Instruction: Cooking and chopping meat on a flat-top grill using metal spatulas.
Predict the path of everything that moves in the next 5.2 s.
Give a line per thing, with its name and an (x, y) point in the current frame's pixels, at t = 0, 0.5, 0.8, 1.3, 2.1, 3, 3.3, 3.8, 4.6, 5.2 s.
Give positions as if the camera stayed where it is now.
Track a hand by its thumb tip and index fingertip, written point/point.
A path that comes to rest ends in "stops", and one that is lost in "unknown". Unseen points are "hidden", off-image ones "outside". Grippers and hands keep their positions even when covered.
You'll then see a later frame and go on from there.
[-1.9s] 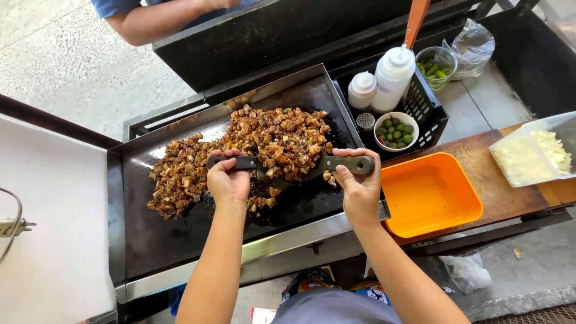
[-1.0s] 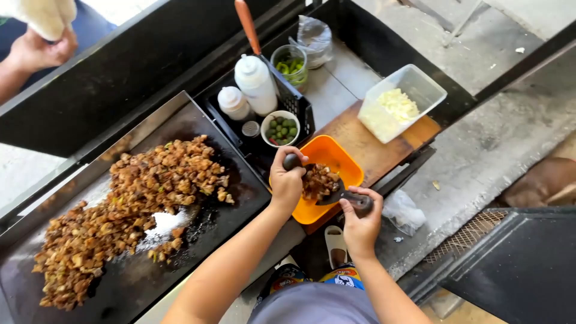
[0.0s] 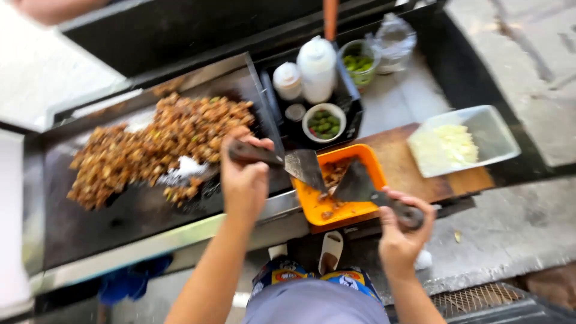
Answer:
metal spatula with black handle: (281, 161) (42, 236) (70, 216) (113, 162) (140, 147) (207, 120) (283, 122) (335, 159) (335, 171) (319, 164)
metal spatula with gray-brown wooden handle: (375, 197) (241, 192) (216, 186) (163, 151) (189, 140) (271, 149) (347, 179) (373, 206) (367, 199) (364, 187)
pile of chopped browned meat: (162, 144) (162, 144) (166, 134) (177, 134) (168, 134) (186, 131) (170, 134) stops
left hand: (265, 168)/(244, 133) outside (38, 228)/(24, 236) (85, 155)/(80, 154) (107, 142)/(109, 141) (174, 104)/(173, 102) (261, 100)/(256, 93) (345, 161)/(346, 145) (338, 166)/(334, 150) (299, 137)/(298, 142)
right hand: (383, 208)/(404, 202) (254, 196)/(268, 184) (226, 191)/(241, 181) (174, 147)/(182, 137) (204, 134)/(214, 126) (290, 151)/(307, 148) (366, 191)/(390, 194) (368, 204)/(392, 209) (369, 207)/(388, 207) (363, 187)/(389, 186)

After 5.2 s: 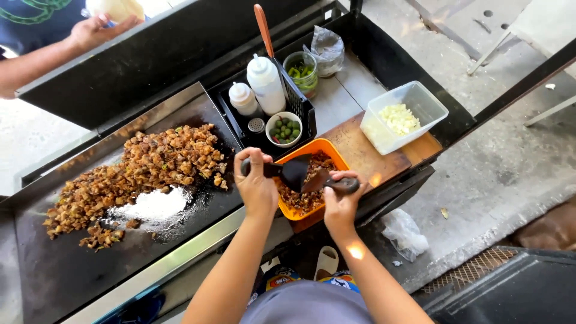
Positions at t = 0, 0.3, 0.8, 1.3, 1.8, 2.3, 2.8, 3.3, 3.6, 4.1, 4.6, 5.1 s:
metal spatula with black handle: (279, 170) (288, 174) (36, 264) outside (91, 198) (52, 194) (78, 208) (57, 272) (91, 226) (106, 210) (115, 199) (128, 185)
metal spatula with gray-brown wooden handle: (328, 183) (330, 177) (296, 199) (170, 234) (147, 189) (174, 220) (173, 222) (155, 219) (145, 199) (153, 186) (164, 180) (182, 171)
pile of chopped browned meat: (140, 173) (140, 173) (140, 173) (140, 173) (139, 167) (159, 170) (140, 175) (150, 175) (159, 171) (161, 165) (156, 162) (161, 161)
left hand: (255, 149)/(255, 154) (291, 170)/(283, 163) outside outside (96, 198)/(95, 192) (44, 187)/(47, 181) (77, 221)/(77, 218) (31, 295)/(14, 296) (62, 239)/(48, 233) (73, 226)/(60, 219) (84, 212)/(71, 204) (97, 198)/(84, 189)
right hand: (327, 183)/(348, 175) (335, 179)/(347, 176) (313, 202)/(328, 192) (178, 238)/(190, 225) (158, 191)/(165, 180) (184, 223)/(200, 219) (182, 225)/(194, 220) (159, 221)/(170, 210) (154, 194)/(160, 182) (164, 182)/(170, 171) (176, 176)/(183, 167) (195, 167)/(204, 159)

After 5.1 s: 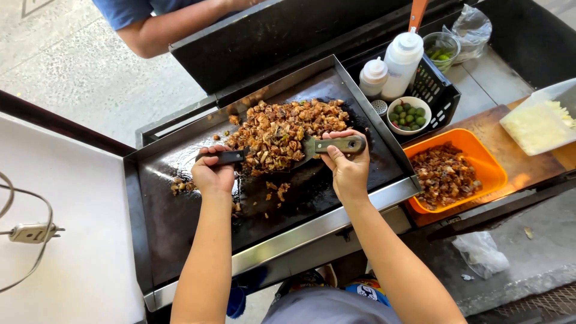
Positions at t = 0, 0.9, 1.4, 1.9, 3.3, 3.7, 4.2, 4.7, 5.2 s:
metal spatula with black handle: (243, 156) (279, 143) (391, 130) (445, 150) (419, 152) (440, 157) (192, 220) (142, 191) (157, 155)
metal spatula with gray-brown wooden handle: (317, 147) (361, 144) (475, 174) (491, 188) (470, 174) (489, 175) (454, 165) (351, 181) (357, 179)
pile of chopped browned meat: (281, 135) (296, 133) (275, 139) stops
left hand: (216, 164)/(206, 154) (252, 150)/(242, 138) (368, 125)/(362, 107) (446, 154)/(463, 145) (426, 137)/(424, 131) (436, 151)/(432, 144) (166, 245)/(149, 252) (142, 200)/(138, 183) (163, 150)/(150, 132)
right hand: (330, 144)/(343, 136) (375, 144)/(392, 138) (497, 183)/(525, 186) (485, 186)/(516, 189) (475, 177)/(506, 165) (492, 175)/(501, 170) (476, 169)/(490, 155) (363, 182)/(373, 167) (370, 184)/(385, 171)

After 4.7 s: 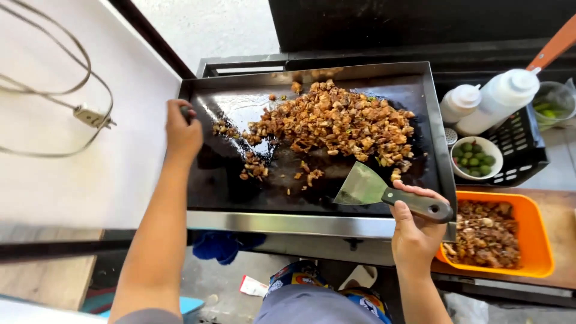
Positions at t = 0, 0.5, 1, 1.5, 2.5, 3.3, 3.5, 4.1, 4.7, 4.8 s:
metal spatula with black handle: (191, 117) (218, 90) (212, 96) (245, 89) (294, 88) (177, 168) (223, 154) (255, 127) (264, 133) (264, 132)
metal spatula with gray-brown wooden handle: (388, 195) (395, 195) (366, 138) (389, 122) (347, 120) (351, 204) (331, 175) (325, 140) (329, 150) (332, 149)
pile of chopped browned meat: (337, 124) (337, 124) (337, 124) (337, 124) (309, 138) (320, 136) (317, 136) stops
left hand: (188, 125)/(190, 109) (224, 88)/(220, 66) (212, 94)/(214, 79) (245, 87)/(243, 74) (289, 90)/(297, 88) (148, 180)/(135, 168) (201, 159)/(192, 146) (230, 122)/(226, 108) (240, 129)/(236, 115) (241, 128)/(236, 113)
right hand: (399, 201)/(417, 192) (405, 206)/(428, 201) (371, 146)/(430, 102) (387, 135)/(424, 96) (366, 125)/(346, 114) (354, 215)/(374, 212) (332, 184)/(351, 178) (338, 141)/(351, 136) (343, 151)/(356, 145) (348, 150)/(360, 144)

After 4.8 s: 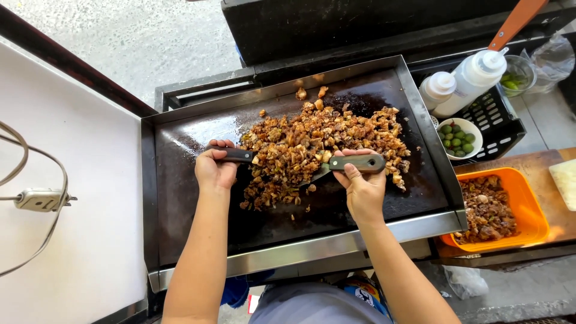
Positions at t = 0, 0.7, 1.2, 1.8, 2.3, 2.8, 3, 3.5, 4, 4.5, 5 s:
metal spatula with black handle: (250, 157) (285, 145) (292, 145) (325, 134) (458, 158) (497, 185) (505, 186) (511, 195) (496, 193) (499, 188) (456, 176)
metal spatula with gray-brown wooden handle: (332, 164) (377, 162) (390, 165) (424, 169) (531, 232) (539, 236) (527, 226) (531, 226) (523, 227) (514, 221) (548, 234)
pile of chopped browned meat: (311, 148) (330, 145) (334, 143) (340, 145) (318, 140) stops
left hand: (224, 158)/(214, 143) (255, 144)/(245, 127) (264, 143)/(253, 127) (295, 127)/(288, 108) (443, 144)/(445, 122) (491, 185)/(518, 184) (498, 186)/(523, 182) (502, 193)/(526, 185) (491, 191)/(507, 180) (501, 162)/(496, 164) (443, 174)/(431, 166)
right hand: (348, 162)/(360, 154) (394, 162)/(410, 155) (405, 167)/(423, 159) (442, 174)/(462, 170) (551, 243)/outside (528, 233)/(561, 241) (520, 226)/(548, 230) (531, 232)/(555, 238) (525, 235)/(546, 240) (508, 222)/(549, 225) (546, 233)/(569, 238)

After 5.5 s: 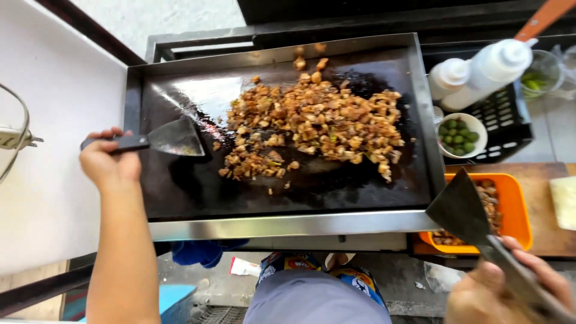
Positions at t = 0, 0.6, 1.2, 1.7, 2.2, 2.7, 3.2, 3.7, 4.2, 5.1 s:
metal spatula with black handle: (148, 141) (259, 103) (246, 112) (253, 112) (273, 106) (301, 104) (336, 105) (449, 147) (491, 192) (505, 212)
metal spatula with gray-brown wooden handle: (488, 245) (357, 170) (322, 133) (333, 132) (357, 137) (386, 143) (425, 158) (514, 238) (519, 261) (506, 244)
pile of chopped browned meat: (311, 121) (314, 122) (301, 122) (304, 121) (309, 117) (333, 115) (345, 120) (306, 118) stops
left hand: (114, 151)/(98, 141) (233, 97)/(227, 79) (220, 106)/(214, 90) (225, 106)/(219, 90) (246, 100)/(241, 83) (272, 94)/(267, 77) (309, 91)/(305, 72) (439, 133)/(443, 111) (493, 193)/(516, 198) (501, 207)/(526, 208)
right hand: (501, 258)/(536, 266) (357, 174)/(381, 175) (334, 132)/(350, 126) (348, 131)/(363, 126) (373, 138)/(391, 134) (406, 146)/(425, 144) (447, 162)/(467, 163) (534, 249)/(561, 262) (511, 250)/(547, 268) (503, 244)/(528, 257)

